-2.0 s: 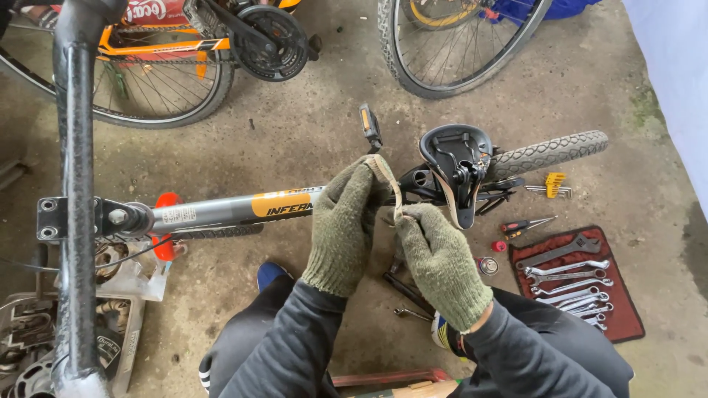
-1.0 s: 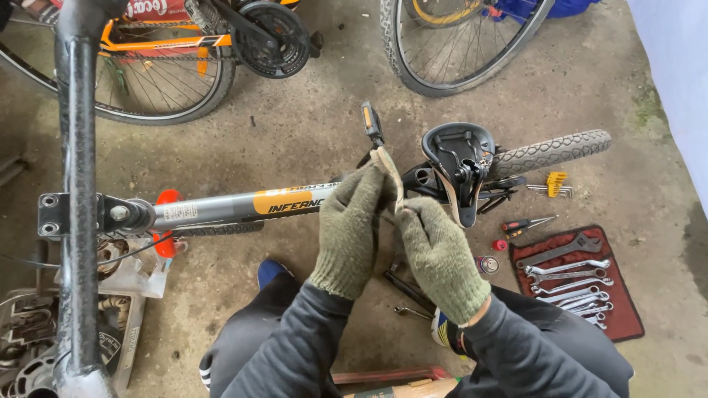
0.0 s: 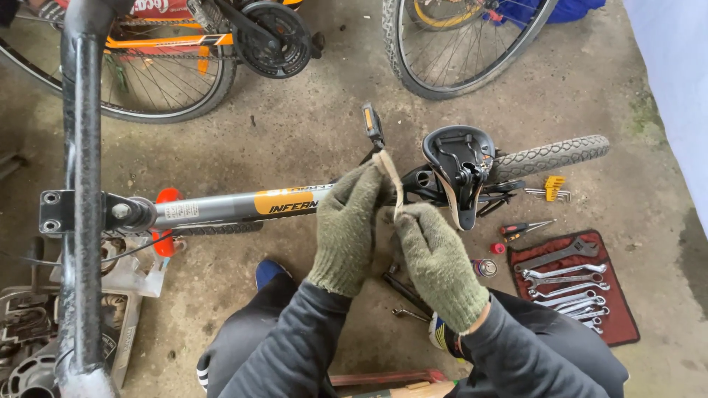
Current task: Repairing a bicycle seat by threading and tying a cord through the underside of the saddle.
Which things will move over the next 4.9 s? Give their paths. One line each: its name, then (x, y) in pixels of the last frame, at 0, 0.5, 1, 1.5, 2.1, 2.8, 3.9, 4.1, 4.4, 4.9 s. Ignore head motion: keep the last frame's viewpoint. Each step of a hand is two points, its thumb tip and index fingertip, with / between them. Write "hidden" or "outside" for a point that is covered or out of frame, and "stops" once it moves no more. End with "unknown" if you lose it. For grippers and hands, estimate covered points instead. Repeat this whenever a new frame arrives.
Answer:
old worn toothbrush: (399, 196) (401, 192) (403, 197) (404, 197) (400, 196) (399, 202) (402, 206) (405, 200) (395, 202) (370, 216)
small metal nut: hidden hidden hidden hidden hidden hidden (380, 160) (372, 161) (359, 163) (339, 167)
left hand: (375, 170)/(373, 162) (377, 175)/(379, 173) (386, 183)/(384, 173) (389, 172)/(390, 166) (377, 172)/(380, 170) (374, 168)/(364, 147) (370, 164)/(370, 149) (377, 176)/(375, 160) (368, 176)/(368, 163) (329, 170)/(331, 157)
right hand: (398, 222)/(392, 216) (402, 210)/(399, 205) (403, 219)/(395, 216) (401, 221)/(397, 214) (398, 222)/(392, 221) (411, 217)/(398, 223) (405, 240)/(394, 223) (405, 224)/(399, 219) (397, 227)/(391, 216) (374, 241)/(370, 235)

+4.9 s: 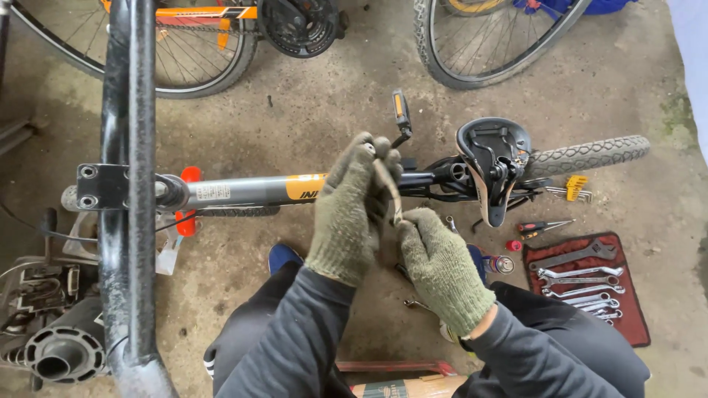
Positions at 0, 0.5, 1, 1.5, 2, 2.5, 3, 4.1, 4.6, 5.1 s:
old worn toothbrush: (396, 202) (366, 250) hidden hidden hidden (421, 180) (466, 202) (447, 187) (435, 183) (427, 190)
small metal nut: (370, 148) (310, 147) (311, 165) (324, 193) hidden hidden hidden hidden hidden hidden
left hand: (361, 151)/(361, 137) (299, 148)/(310, 129) (290, 164)/(304, 150) (311, 215)/(320, 207) (324, 220)/(330, 221) (374, 155)/(374, 168) (474, 209)/(459, 203) (424, 149)/(428, 148) (403, 152)/(409, 161) (393, 148)/(396, 152)
right hand: (399, 228)/(394, 221) (365, 279)/(373, 265) (343, 291)/(350, 291) (336, 295)/(336, 281) (343, 302)/(331, 276) (412, 224)/(416, 198) (466, 223)/(462, 185) (434, 206)/(433, 204) (442, 225)/(430, 195) (425, 223)/(413, 203)

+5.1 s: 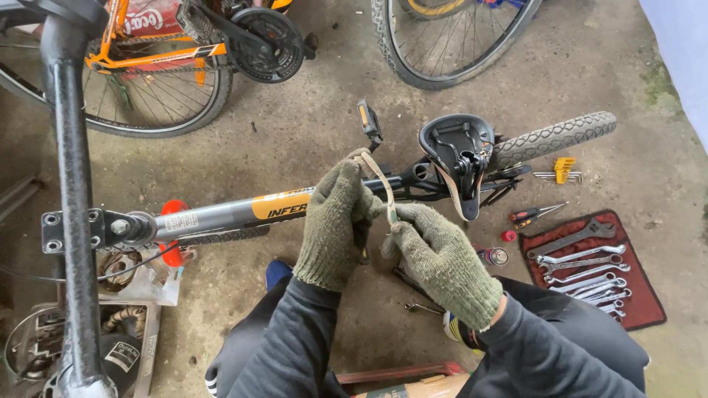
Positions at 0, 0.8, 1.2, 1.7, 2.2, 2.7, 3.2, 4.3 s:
left hand: (350, 163)/(355, 166) (370, 165)/(377, 165) (353, 162)/(359, 160) (360, 158)/(369, 161) (365, 155)/(371, 158) (375, 166)/(380, 169) (350, 163)/(359, 164) (375, 165)/(380, 168)
right hand: (391, 229)/(381, 211) (402, 216)/(390, 197) (396, 219)/(386, 200) (394, 219)/(384, 208) (406, 232)/(388, 236) (398, 222)/(390, 213) (403, 234)/(386, 236) (407, 220)/(390, 213)

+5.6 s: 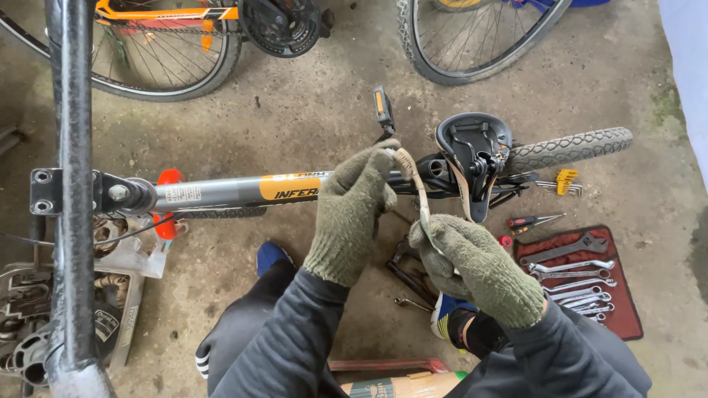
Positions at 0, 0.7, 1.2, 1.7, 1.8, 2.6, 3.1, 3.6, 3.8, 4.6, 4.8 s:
old worn toothbrush: (423, 197) (428, 192) (455, 197) (473, 189) (473, 192) (491, 184) (493, 188) (502, 187) (501, 186) (487, 185) (485, 186)
left hand: (388, 150)/(396, 140) (402, 160)/(399, 163) (433, 161)/(432, 163) (460, 159)/(455, 161) (453, 163)/(462, 174) (466, 159)/(464, 159) (472, 149)/(475, 143) (473, 153)/(476, 146) (476, 153)/(475, 146) (461, 144)/(462, 137) (457, 147)/(462, 137)
right hand: (437, 228)/(423, 232) (426, 225)/(416, 213) (450, 232)/(440, 217) (462, 223)/(458, 206) (467, 230)/(460, 215) (482, 215)/(484, 194) (487, 220)/(491, 201) (500, 228)/(484, 216) (487, 218)/(480, 209) (485, 224)/(476, 210) (483, 217)/(470, 207)

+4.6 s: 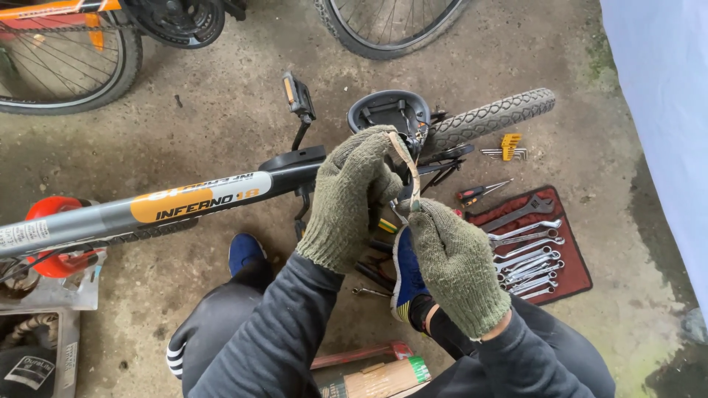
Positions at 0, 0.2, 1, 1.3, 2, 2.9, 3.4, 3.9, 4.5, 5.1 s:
old worn toothbrush: (416, 179) (417, 179) (428, 171) (423, 175) (421, 175) (419, 182) (416, 183) (435, 173) (424, 180) (389, 215)
small metal nut: hidden hidden hidden hidden hidden hidden hidden (410, 148) (397, 136) (368, 112)
left hand: (378, 139)/(381, 130) (375, 142)/(383, 129) (390, 142)/(397, 143) (390, 133)/(394, 128) (391, 133)/(395, 132) (394, 147)/(400, 135) (394, 135)/(396, 127) (423, 157)/(419, 152) (395, 138)/(399, 135) (356, 112)/(357, 106)
right hand: (416, 224)/(408, 208) (416, 216)/(404, 203) (417, 207)/(407, 197) (415, 211)/(408, 198) (414, 211)/(407, 195) (407, 225)/(402, 211) (407, 222)/(399, 205) (424, 207)/(421, 188) (422, 222)/(414, 206) (394, 241)/(393, 231)

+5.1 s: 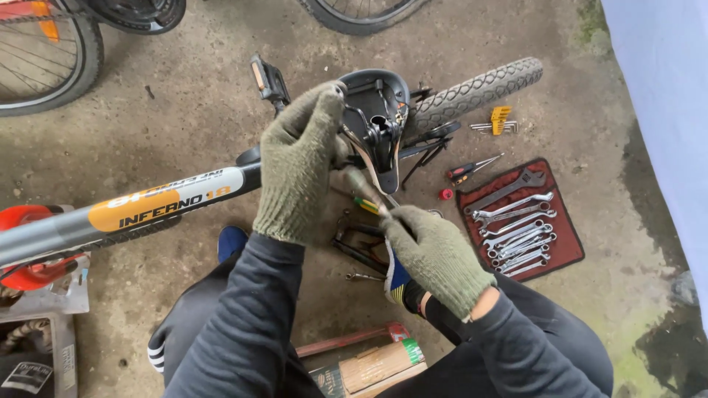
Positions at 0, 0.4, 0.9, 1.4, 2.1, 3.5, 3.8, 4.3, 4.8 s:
old worn toothbrush: (375, 199) (357, 234) (359, 235) (359, 235) (359, 235) hidden hidden hidden hidden
small metal nut: (338, 90) (354, 97) (392, 137) (396, 133) (399, 129) (401, 129) (401, 128) (399, 132) (404, 151)
black bicycle saddle: (373, 121) (373, 121) (373, 121) (373, 121) (373, 121) (373, 121) (373, 121) (361, 110) hidden
left hand: (324, 91)/(327, 83) (352, 101)/(353, 101) (395, 146)/(392, 137) (405, 151)/(402, 145) (363, 151)/(358, 140) (367, 142)/(365, 132) (368, 141)/(365, 131) (364, 139)/(363, 129) (335, 161)/(335, 138)
right hand: (382, 226)/(381, 214) (372, 242)/(378, 236) (402, 185)/(407, 146) (402, 153)/(398, 137) (404, 137)/(400, 122) (406, 137)/(401, 122) (405, 137)/(402, 123) (402, 137)/(399, 125) (387, 162)/(399, 140)

